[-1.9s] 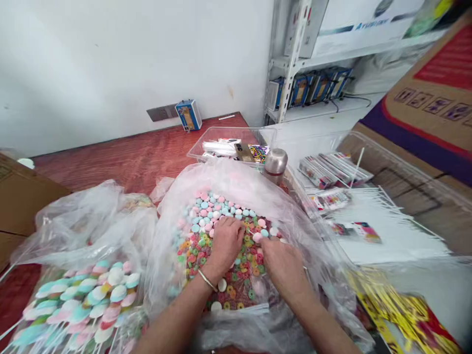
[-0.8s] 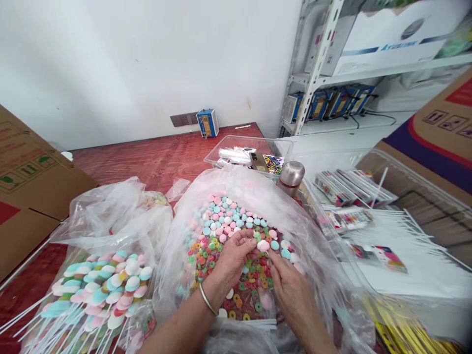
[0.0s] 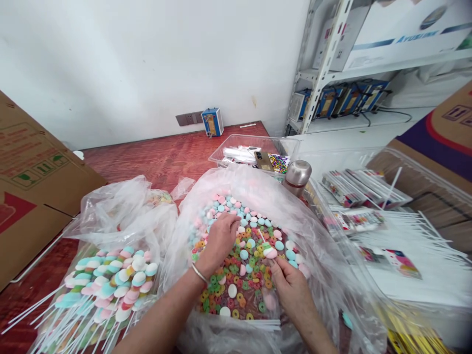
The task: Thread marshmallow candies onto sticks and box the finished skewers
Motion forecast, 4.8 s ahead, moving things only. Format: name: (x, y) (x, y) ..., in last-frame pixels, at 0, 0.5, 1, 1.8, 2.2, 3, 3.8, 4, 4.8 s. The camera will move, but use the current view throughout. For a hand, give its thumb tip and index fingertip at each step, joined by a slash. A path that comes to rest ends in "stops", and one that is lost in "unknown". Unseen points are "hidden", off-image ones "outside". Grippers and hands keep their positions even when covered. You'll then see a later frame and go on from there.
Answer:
marshmallow skewer on white stick: (270, 253) (270, 259) (268, 258) (269, 253) (265, 266) (262, 262) (274, 257) (273, 259) (268, 259)
white marshmallow: hidden hidden hidden (253, 239) (250, 237) (255, 243) (268, 245) (266, 248) (260, 248)
left hand: (240, 222)/(243, 221) (233, 214)/(235, 213) (233, 205)/(234, 203) (259, 244)/(254, 237) (253, 243)/(252, 234) (256, 250)/(258, 239) (241, 238)/(245, 243) (243, 236)/(246, 240) (257, 237)/(251, 237)
right hand: (269, 259)/(264, 270) (269, 266)/(267, 279) (268, 267)/(265, 279) (273, 266)/(262, 267) (267, 276)/(264, 294) (262, 270)/(252, 276) (279, 267)/(274, 275) (278, 270)/(274, 278) (275, 268)/(267, 273)

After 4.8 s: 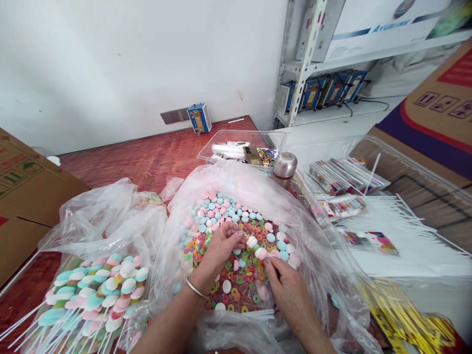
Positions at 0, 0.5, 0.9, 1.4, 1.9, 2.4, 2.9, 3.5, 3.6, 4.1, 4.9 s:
white marshmallow: (252, 242) (255, 241) (254, 240) (255, 240) (254, 242) (252, 241) (254, 247) (256, 239) (261, 240) stops
left hand: (248, 231)/(243, 232) (240, 224)/(245, 224) (244, 227)/(244, 228) (249, 237)/(249, 236) (248, 239)/(250, 237) (245, 225)/(255, 231) (249, 236)/(258, 247) (223, 212)/(225, 212) (223, 210)/(225, 211) (236, 211)/(240, 214) (246, 216)/(245, 221)
right hand: (267, 260)/(260, 265) (268, 260)/(262, 267) (267, 259)/(261, 264) (270, 262)/(264, 269) (271, 265)/(269, 268) (265, 266)/(256, 259) (258, 264)/(255, 268) (265, 257)/(262, 266) (269, 258)/(265, 262) (271, 259)/(265, 264) (271, 258)/(264, 255)

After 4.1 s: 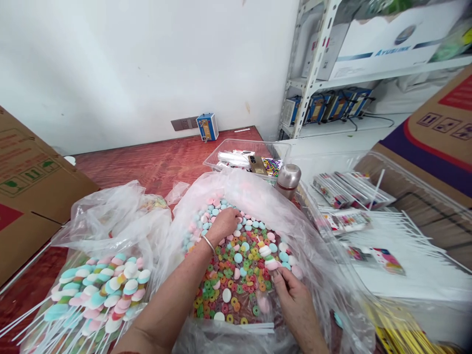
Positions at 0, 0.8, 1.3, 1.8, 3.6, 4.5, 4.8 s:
marshmallow skewer on white stick: (270, 262) (268, 261) (277, 247) (271, 247) (251, 261) hidden hidden
white marshmallow: (265, 251) (263, 251) (273, 236) (269, 235) (249, 252) hidden hidden
pink and white marshmallow: hidden hidden (261, 236) (253, 240) (242, 240) hidden hidden
left hand: (239, 219)/(243, 222) (249, 224)/(247, 230) (265, 239)/(264, 231) (260, 243)/(257, 239) (238, 236)/(244, 231) (98, 266)/(94, 259) (166, 305)/(171, 295)
right hand: (273, 270)/(266, 274) (272, 269)/(265, 265) (276, 260)/(271, 257) (274, 264)/(266, 269) (255, 277)/(254, 278) (249, 339)/(244, 330) (251, 329)/(250, 335)

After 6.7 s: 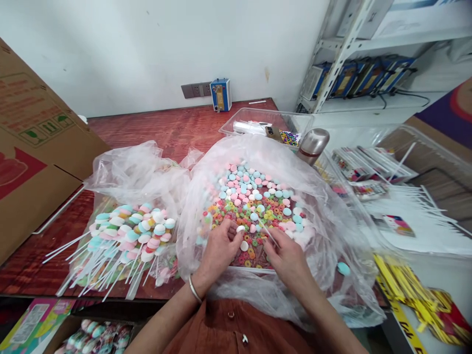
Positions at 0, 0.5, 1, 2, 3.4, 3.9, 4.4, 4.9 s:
marshmallow skewer on white stick: (268, 233) (264, 228) (273, 225) (256, 244) (271, 229) (265, 229) (265, 231) (264, 234)
pink and white marshmallow: (240, 229) (251, 239) (256, 237) (245, 226) (271, 228) (265, 229) (265, 231) (264, 234)
left hand: (242, 230)/(238, 233) (253, 231)/(252, 226) (261, 236)/(261, 234) (248, 231)/(248, 226) (247, 213)/(252, 208) (246, 214)/(250, 215) (259, 220)/(255, 215) (256, 219)/(254, 217)
right hand: (267, 240)/(258, 234) (252, 236)/(250, 241) (261, 234)/(260, 237) (262, 259)/(263, 278) (276, 238)/(273, 249) (273, 238)/(270, 250) (272, 238)/(266, 250) (269, 241)/(266, 254)

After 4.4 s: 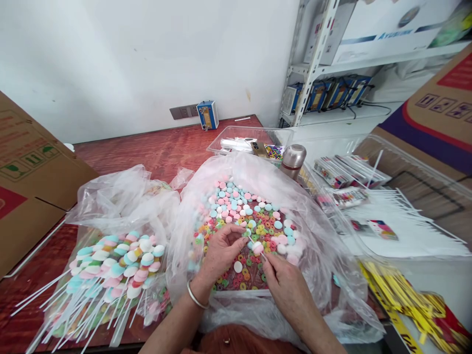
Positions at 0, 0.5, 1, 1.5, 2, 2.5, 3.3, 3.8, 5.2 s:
marshmallow skewer on white stick: (257, 249) (256, 252) (258, 250) (265, 242) (263, 244) (263, 245) (267, 230) (264, 250) (260, 252)
pink and white marshmallow: (257, 249) (256, 252) (258, 251) (266, 243) (263, 246) (263, 246) (268, 231) (264, 251) (261, 254)
blue and pink marshmallow: hidden hidden hidden hidden hidden hidden (250, 224) (249, 224) (251, 241)
left hand: (249, 238)/(246, 233) (246, 237)/(245, 235) (253, 244)/(250, 243) (233, 215)/(238, 215) (224, 210)/(230, 208) (230, 210)/(233, 208) (254, 225)/(251, 221) (254, 227)/(252, 220) (236, 246)/(240, 248)
right hand: (264, 256)/(260, 269) (261, 259)/(260, 274) (267, 263)/(255, 254) (264, 245)/(262, 256) (264, 248)/(261, 259) (262, 250)/(259, 259) (267, 242)/(258, 245) (266, 257)/(258, 268) (264, 260)/(266, 275)

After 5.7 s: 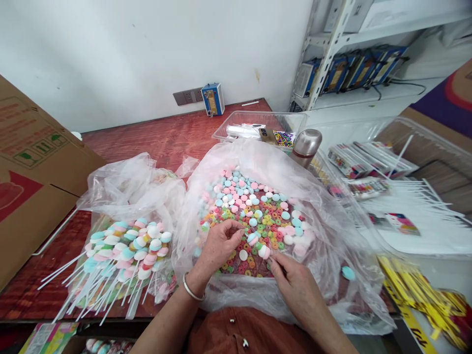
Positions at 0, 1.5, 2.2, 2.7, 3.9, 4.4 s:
marshmallow skewer on white stick: (263, 251) (263, 246) (260, 247) (265, 246) (280, 226) (282, 233)
pink and white marshmallow: (264, 253) (264, 248) (262, 250) (267, 248) (281, 229) (283, 236)
blue and pink marshmallow: (253, 239) (253, 235) (253, 235) (256, 236) (278, 219) (279, 224)
left hand: (243, 229)/(244, 232) (246, 225)/(246, 228) (245, 225)/(242, 226) (250, 226)/(247, 231) (250, 189)/(255, 190) (250, 192)/(252, 190)
right hand: (270, 259)/(267, 270) (270, 254)/(266, 265) (264, 255)/(271, 278) (273, 256)/(271, 270) (281, 231)/(280, 242) (283, 238)/(283, 249)

